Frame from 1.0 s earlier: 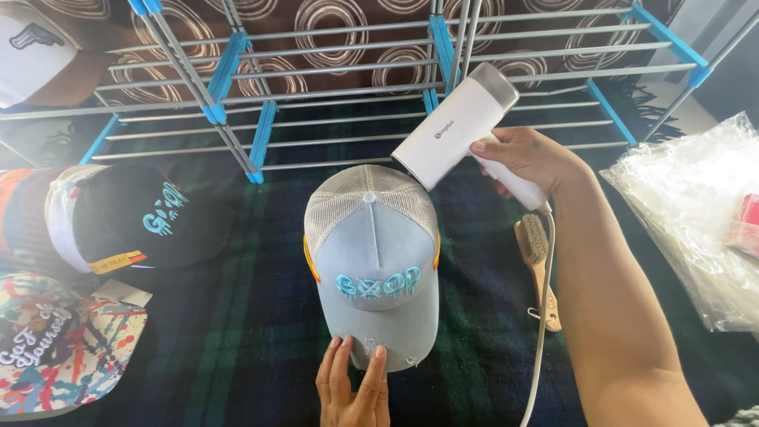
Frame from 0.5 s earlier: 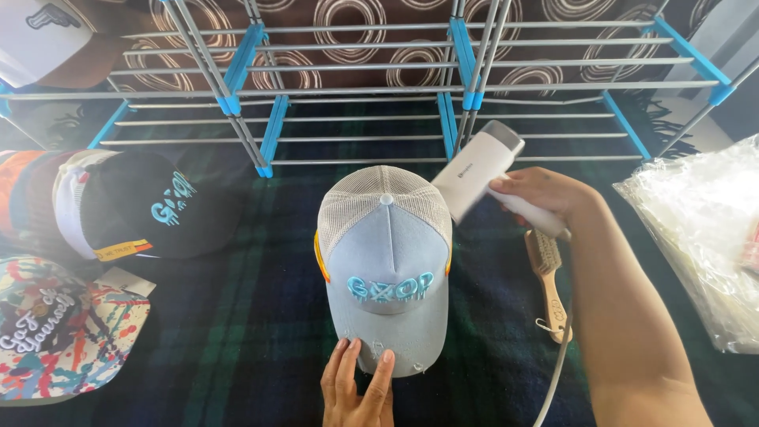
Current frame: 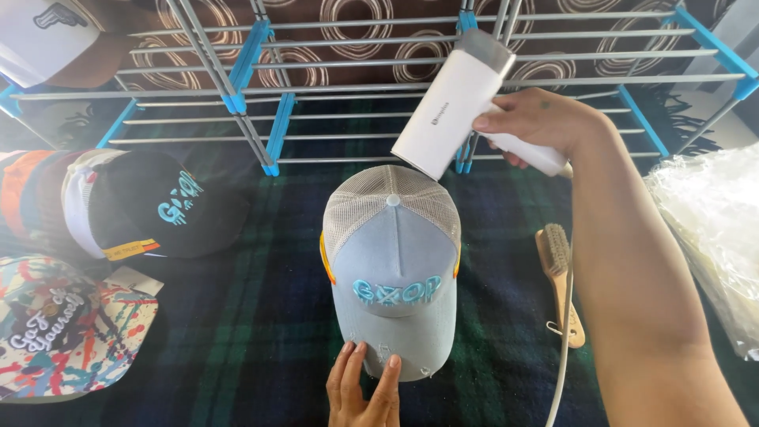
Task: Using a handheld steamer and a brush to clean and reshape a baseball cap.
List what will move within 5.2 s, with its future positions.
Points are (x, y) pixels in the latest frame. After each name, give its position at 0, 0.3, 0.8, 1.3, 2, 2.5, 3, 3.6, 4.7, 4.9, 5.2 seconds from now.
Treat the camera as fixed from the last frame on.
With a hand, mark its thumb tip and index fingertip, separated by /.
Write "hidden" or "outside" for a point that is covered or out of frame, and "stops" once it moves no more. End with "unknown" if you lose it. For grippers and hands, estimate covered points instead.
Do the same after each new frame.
white handheld steamer: (463, 109) (461, 144) (546, 138) (514, 143) (546, 226) (531, 273) (537, 197) (556, 249) (529, 284) (552, 241) (528, 171)
right hand: (476, 122)/(478, 132) (470, 151)/(475, 163) (554, 168)/(557, 174) (523, 181)/(529, 164) (545, 244)/(538, 268) (533, 293)/(525, 299) (535, 236)/(544, 245) (551, 286)/(554, 297) (523, 303)/(517, 297) (542, 268)/(544, 277) (529, 192)/(531, 209)

